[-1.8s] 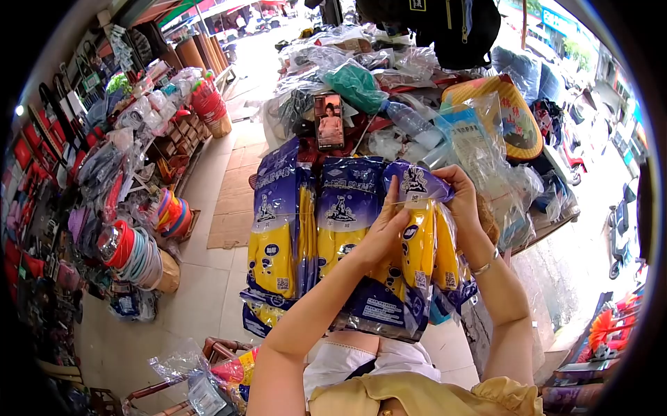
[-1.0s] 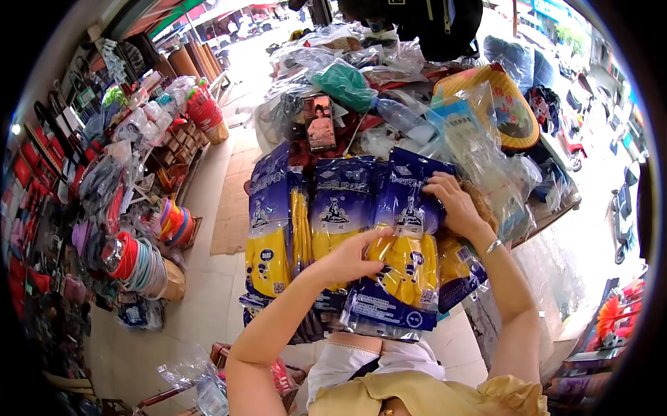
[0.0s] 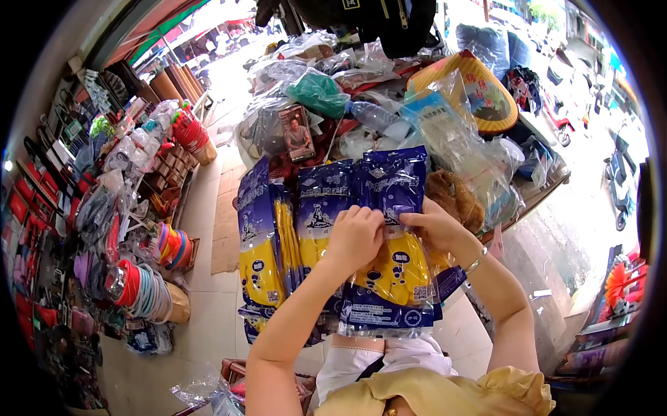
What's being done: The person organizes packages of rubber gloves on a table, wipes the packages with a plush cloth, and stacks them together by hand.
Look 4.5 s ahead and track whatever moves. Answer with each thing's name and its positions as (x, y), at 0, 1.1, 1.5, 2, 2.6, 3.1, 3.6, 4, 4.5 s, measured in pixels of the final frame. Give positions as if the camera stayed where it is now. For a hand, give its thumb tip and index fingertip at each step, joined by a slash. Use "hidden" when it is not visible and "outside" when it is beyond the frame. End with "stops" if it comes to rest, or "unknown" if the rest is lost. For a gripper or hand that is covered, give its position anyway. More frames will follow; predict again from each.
left hand: (379, 226)/(377, 223) (366, 220)/(363, 217) (366, 219)/(360, 216) (334, 219)/(333, 209) (373, 255)/(362, 226) (441, 265)/(449, 231) (374, 247)/(361, 215) (387, 232)/(372, 195) (399, 254)/(400, 229)
right hand: (401, 215)/(396, 201) (414, 223)/(409, 212) (411, 227)/(410, 215) (428, 211)/(437, 190) (403, 250)/(411, 218) (431, 206)/(428, 191) (429, 230)/(427, 209) (408, 225)/(410, 199) (424, 203)/(423, 197)

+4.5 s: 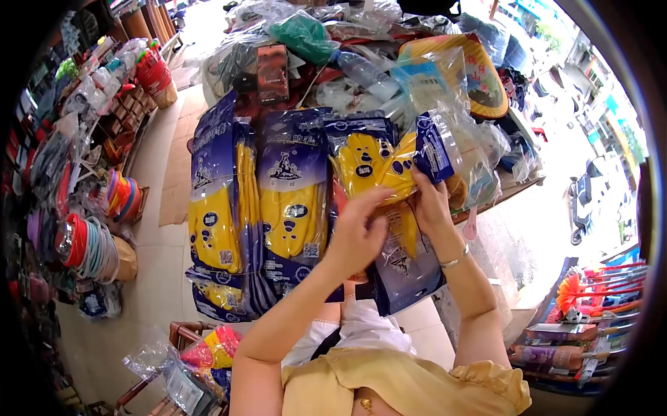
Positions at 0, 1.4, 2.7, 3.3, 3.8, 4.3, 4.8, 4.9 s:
stack of purple packages of yellow rubber gloves: (388, 198) (380, 200) (381, 210) (393, 215) (385, 220) (387, 213) (382, 208) (382, 208)
left hand: (380, 220)/(386, 192) (357, 176)/(350, 179) (378, 192)/(367, 191) (393, 189)/(388, 186) (404, 197)/(399, 193) (400, 197)/(392, 193) (379, 182)/(371, 178) (383, 184)/(375, 180)
right hand: (412, 169)/(409, 162) (359, 250)/(369, 224) (366, 225)/(377, 191) (411, 203)/(401, 193) (405, 205)/(385, 191) (421, 190)/(386, 180) (423, 207)/(377, 206) (426, 208)/(378, 207)

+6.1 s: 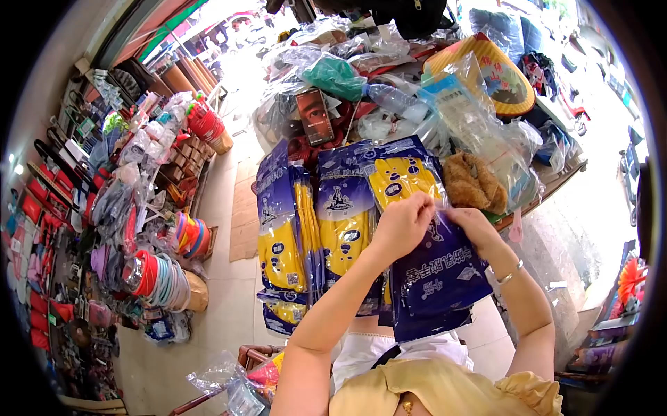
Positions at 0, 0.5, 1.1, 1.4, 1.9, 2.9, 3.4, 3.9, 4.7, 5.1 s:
left hand: (432, 211)/(427, 211) (445, 208)/(443, 206) (415, 219)/(412, 218) (405, 223)/(407, 220) (382, 224)/(391, 218) (448, 215)/(443, 215) (445, 205)/(439, 206) (443, 212)/(438, 212) (426, 217)/(422, 216) (444, 223)/(443, 216)
right hand: (447, 211)/(439, 220) (446, 214)/(447, 222) (445, 192)/(449, 173) (441, 194)/(445, 170) (449, 199)/(451, 184) (444, 237)/(446, 226) (460, 239)/(454, 229) (405, 260)/(412, 204) (414, 276)/(417, 226) (417, 276)/(426, 225)

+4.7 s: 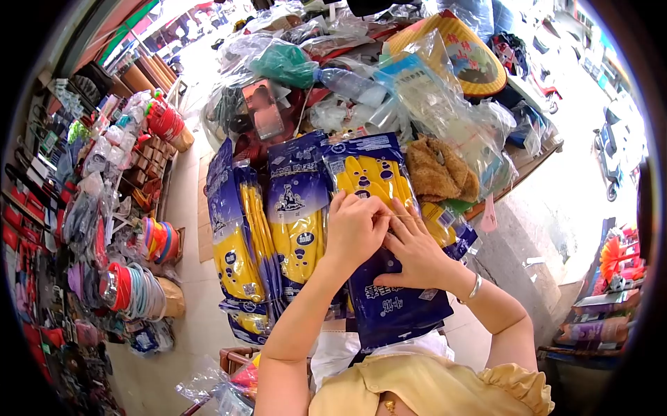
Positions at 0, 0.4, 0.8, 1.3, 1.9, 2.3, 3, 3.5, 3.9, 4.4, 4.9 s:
brown plush cloth: (441, 171) (441, 171) (441, 171) (441, 171) (441, 171) (429, 166) (359, 145) (338, 166) (384, 172) (403, 275) (440, 319)
left hand: (385, 214)/(381, 214) (406, 220)/(404, 213) (412, 233)/(414, 224) (387, 216)/(377, 214) (330, 218)/(329, 209) (387, 276)/(385, 245) (384, 287)/(383, 255) (384, 288)/(382, 257) (385, 287)/(383, 255) (363, 265)/(376, 244) (361, 268)/(376, 248)
right hand: (376, 279)/(376, 225) (381, 277)/(387, 222) (384, 275)/(381, 232) (372, 275)/(382, 217) (423, 218)/(421, 193) (431, 174)/(427, 162) (341, 164)/(337, 159) (340, 195)/(332, 194) (397, 200)/(383, 187) (400, 309)/(397, 296) (450, 330)/(447, 329)

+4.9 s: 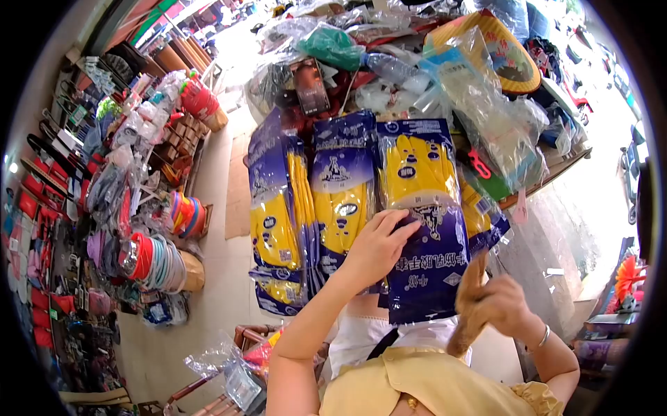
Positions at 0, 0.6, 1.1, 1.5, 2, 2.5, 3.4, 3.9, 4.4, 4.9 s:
stack of purple packages of yellow rubber gloves: (422, 216) (422, 215) (419, 179) (425, 183) (423, 183) (424, 186) (417, 171) (415, 173) (416, 177) (419, 178)
brown plush cloth: (471, 302) (478, 238) (446, 251) (483, 259) (496, 263) (504, 265) (514, 234) (510, 221) (448, 155) (425, 134)
left hand: (400, 242)/(418, 222) (409, 306)/(388, 281) (411, 254)/(402, 235) (414, 258)/(398, 237) (411, 259)/(394, 235) (409, 264)/(391, 234) (414, 232)/(409, 219) (415, 234)/(411, 219) (416, 256)/(419, 238) (414, 264)/(419, 240)
right hand: (480, 313)/(478, 311) (485, 213)/(470, 206) (424, 289)/(423, 267) (472, 273)/(483, 264) (485, 264)/(490, 252) (494, 269)/(498, 255) (467, 260)/(478, 238) (493, 227)/(503, 203) (446, 178)/(443, 157) (436, 136)/(425, 121)

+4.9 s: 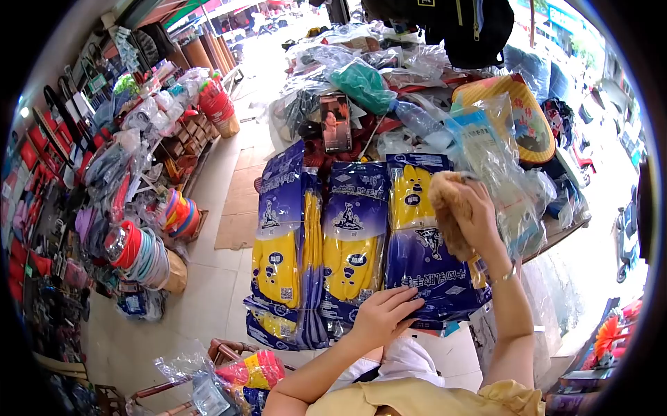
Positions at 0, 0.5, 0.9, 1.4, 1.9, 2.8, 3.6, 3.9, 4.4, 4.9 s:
stack of purple packages of yellow rubber gloves: (427, 237) (427, 240) (431, 243) (397, 242) (322, 247) (335, 252) stops
brown plush cloth: (452, 211) (496, 230) (509, 224) (526, 237) (526, 237) (526, 237) (526, 237) (506, 225) (480, 264) (428, 208)
yellow glove package with a cartoon cow: (477, 272) (477, 272) (477, 272) (470, 260) (449, 253) (485, 266) (453, 271) (456, 275) (451, 273) (452, 279)
left hand: (411, 319)/(420, 300) (403, 277)/(390, 241) (422, 223)/(402, 212) (391, 233)/(371, 202) (307, 233)/(293, 215) (303, 269)/(284, 234) (428, 347)/(437, 339) (426, 340)/(440, 331) (453, 352)/(454, 357) (421, 370)/(430, 363)
right hand: (455, 204)/(448, 189) (501, 220)/(502, 199) (500, 240)/(511, 218) (470, 268)/(482, 241) (457, 246)/(463, 227) (500, 260)/(482, 257) (462, 272)/(444, 264) (499, 259)/(498, 245) (480, 279)/(486, 270) (435, 217)/(435, 197)

